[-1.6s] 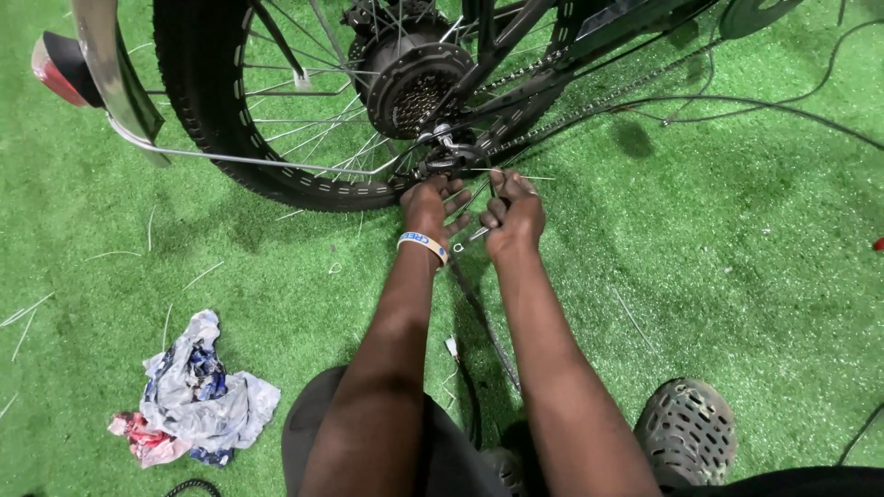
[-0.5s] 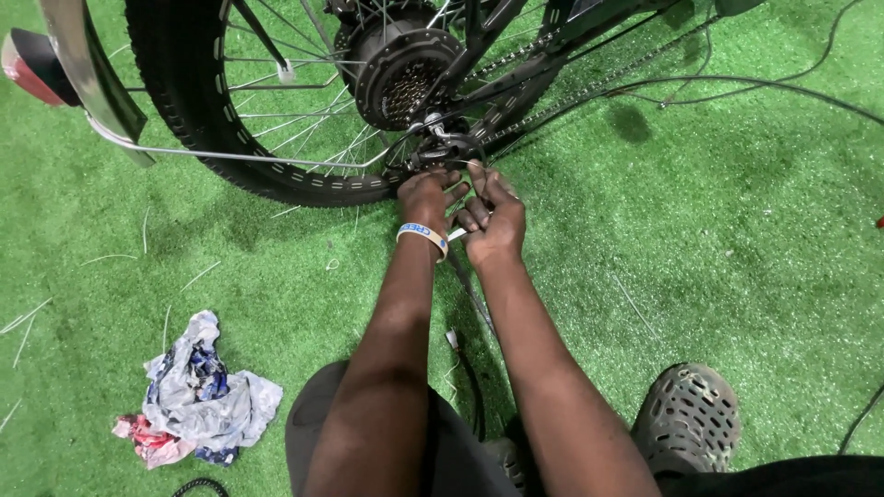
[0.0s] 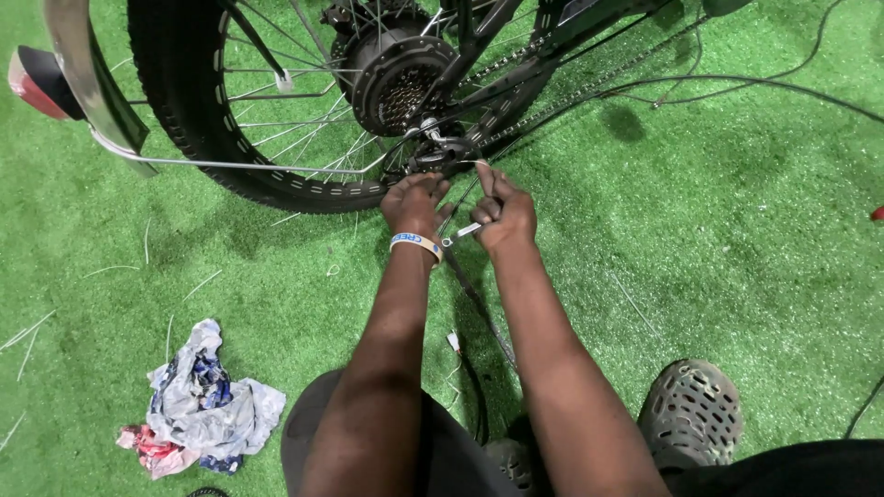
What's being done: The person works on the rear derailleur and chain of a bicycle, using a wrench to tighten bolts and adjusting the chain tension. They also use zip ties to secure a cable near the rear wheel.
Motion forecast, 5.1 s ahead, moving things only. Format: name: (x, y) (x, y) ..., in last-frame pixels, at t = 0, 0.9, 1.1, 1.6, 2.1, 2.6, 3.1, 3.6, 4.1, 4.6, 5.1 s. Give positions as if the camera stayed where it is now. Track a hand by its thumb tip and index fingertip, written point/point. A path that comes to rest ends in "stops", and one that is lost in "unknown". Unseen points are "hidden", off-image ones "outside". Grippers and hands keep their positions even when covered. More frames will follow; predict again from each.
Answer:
small silver wrench: (472, 228) (487, 206) (499, 184) (452, 257) (443, 250) (468, 228) (469, 233) (452, 202) (411, 253) (440, 252) (463, 250)
thin silver gear wire: (470, 162) (479, 173) (478, 160) (438, 175) (394, 192) (440, 215) (444, 218) (432, 209) (419, 199) hidden hidden
left hand: (431, 182)/(426, 176) (434, 182)/(423, 174) (438, 185)/(425, 183) (419, 200)/(427, 205) (416, 214)/(421, 228) (436, 186)/(440, 181) (433, 179)/(427, 186) (433, 190)/(435, 190) (413, 203)/(418, 214) (417, 176)/(422, 183) (414, 177)/(405, 181)
right hand: (506, 179)/(502, 176) (485, 171)/(482, 174) (481, 159)/(473, 160) (428, 228)/(420, 226) (433, 184)/(424, 179) (455, 170)/(441, 173) (455, 175)/(444, 178) (436, 202)/(425, 204) (407, 244)/(394, 238) (405, 265)/(405, 236) (451, 211)/(450, 203)

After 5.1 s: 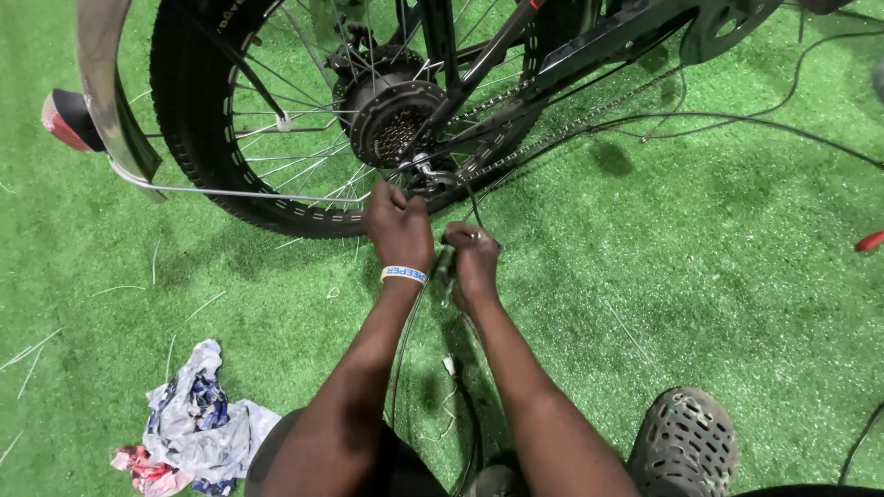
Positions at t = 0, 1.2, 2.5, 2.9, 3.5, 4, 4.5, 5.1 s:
small silver wrench: (456, 273) hidden hidden hidden hidden (426, 253) (425, 266) hidden
left hand: (409, 204)/(400, 208) (422, 222)/(416, 231) (397, 217)/(388, 219) (390, 214)/(379, 219) (385, 206)/(376, 212) (392, 216)/(377, 218) (389, 212)/(376, 217) (387, 197)/(376, 213)
right hand: (444, 235)/(444, 229) (425, 216)/(415, 217) (441, 218)/(427, 224) (416, 227)/(405, 227) (403, 220)/(403, 217) (422, 216)/(414, 216) (427, 218)/(413, 227) (407, 220)/(404, 216)

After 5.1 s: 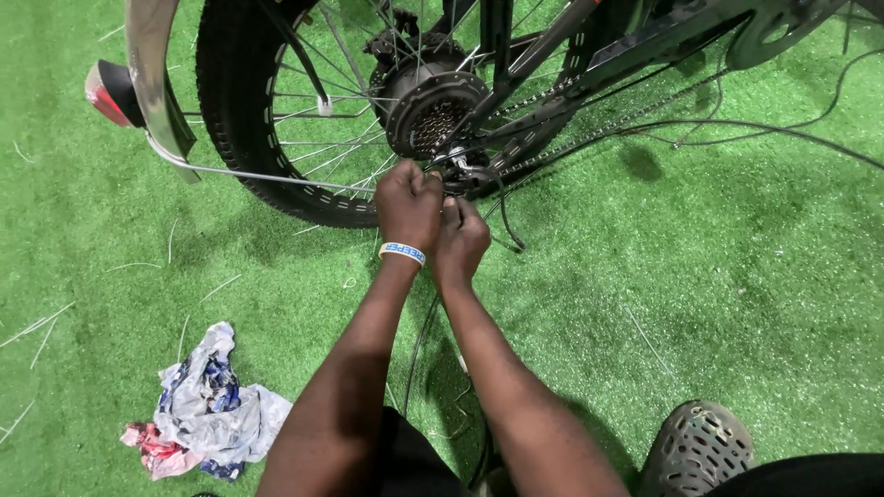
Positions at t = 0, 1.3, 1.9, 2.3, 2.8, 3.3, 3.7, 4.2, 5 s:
small silver wrench: hidden (435, 241) (438, 219) (437, 221) (453, 240) (459, 239) (468, 233) (459, 238) (472, 307)
left hand: (430, 182)/(419, 197) (420, 186)/(417, 194) (420, 186)/(412, 195) (423, 190)/(414, 199) (423, 191)/(412, 200) (421, 193)/(408, 203) (421, 195)/(407, 205) (417, 194)/(404, 204) (435, 261)/(435, 259)
right hand: (448, 206)/(443, 202) (455, 216)/(446, 216) (457, 204)/(448, 205) (462, 201)/(445, 199) (469, 201)/(450, 204) (462, 201)/(451, 205) (465, 200)/(457, 204) (463, 202)/(454, 207) (473, 277)/(481, 274)

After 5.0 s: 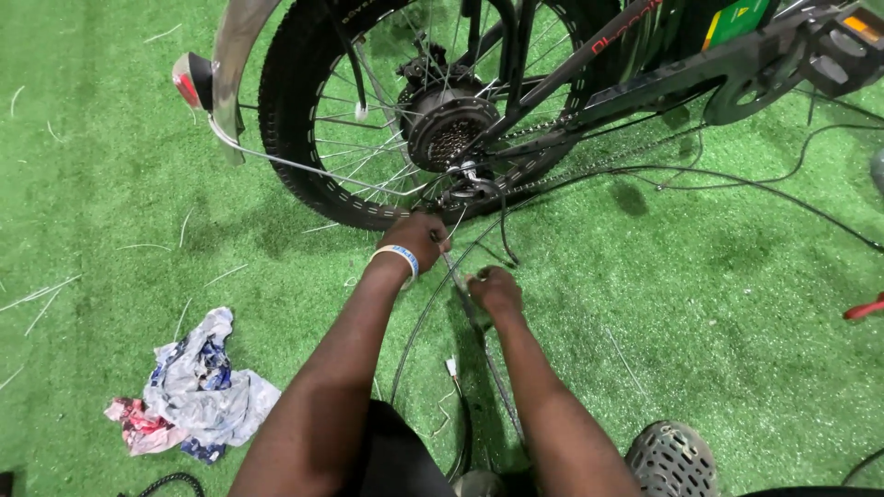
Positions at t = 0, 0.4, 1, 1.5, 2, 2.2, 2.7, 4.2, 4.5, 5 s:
small silver wrench: (478, 292) (482, 328) stops
thin silver gear wire: (454, 228) (458, 225) (463, 222) (465, 220) (467, 217) (468, 216) (469, 218) (473, 225) (462, 228) hidden
short black cable housing: (503, 224) (503, 224) (503, 224) (503, 224) (503, 224) (503, 224) (503, 224) (503, 224) (503, 224) (505, 191)
left hand: (446, 249)/(446, 249) (442, 238)/(446, 235) (452, 225)/(461, 220) (457, 214)/(460, 207) (457, 215)/(459, 214) (467, 220)/(466, 217) (465, 223)/(468, 217) (458, 204)/(453, 201) (468, 207)/(457, 205) (456, 203)/(454, 207)
right hand: (472, 280)/(479, 278) (457, 215)/(466, 213) (480, 214)/(480, 210) (476, 222)/(471, 195) (475, 214)/(472, 205) (482, 202)/(484, 207) (482, 213)/(477, 216) (472, 235)/(466, 246) (494, 231)/(484, 233) (462, 224)/(464, 216)

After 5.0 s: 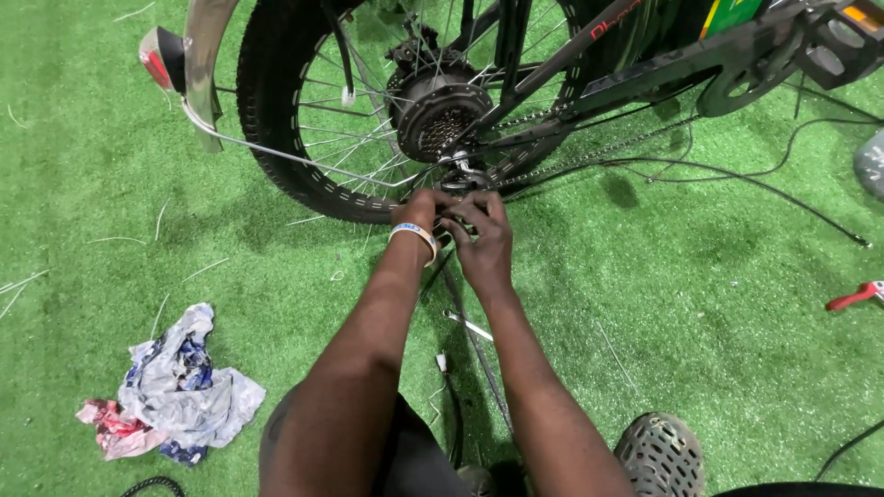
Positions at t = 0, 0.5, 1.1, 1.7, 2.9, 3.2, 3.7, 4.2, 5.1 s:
left hand: (440, 198)/(438, 201) (451, 200)/(443, 201) (457, 210)/(447, 201) (457, 204)/(449, 198) (454, 205)/(456, 195) (454, 209)/(457, 195) (448, 202)/(458, 198) (448, 201)/(441, 208) (453, 217)/(459, 212)
right hand: (446, 220)/(448, 212) (463, 204)/(463, 199) (481, 209)/(476, 201) (468, 211)/(462, 207) (458, 204)/(458, 192) (461, 201)/(460, 194) (474, 212)/(471, 207) (460, 204)/(453, 202) (485, 205)/(477, 202)

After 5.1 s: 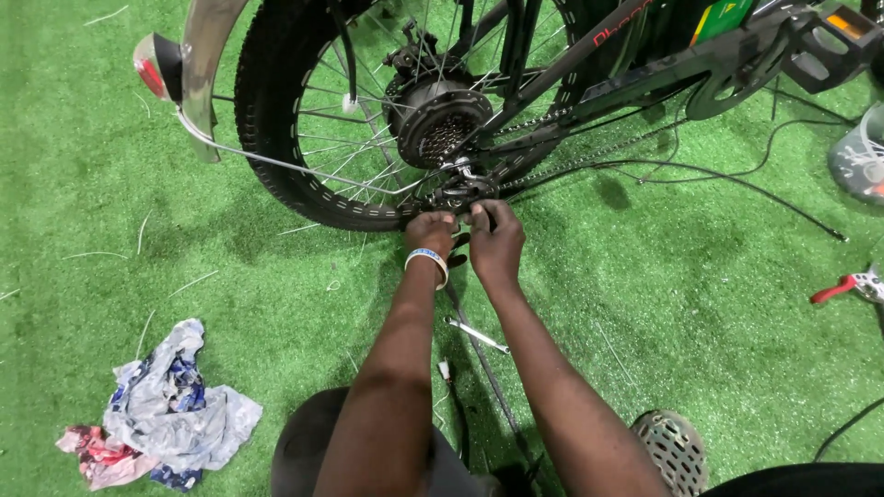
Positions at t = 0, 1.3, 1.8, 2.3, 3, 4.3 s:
right hand: (482, 210)/(474, 207) (481, 204)/(481, 201) (483, 206)/(485, 201) (470, 207)/(477, 199) (451, 214)/(458, 202) (462, 208)/(469, 204)

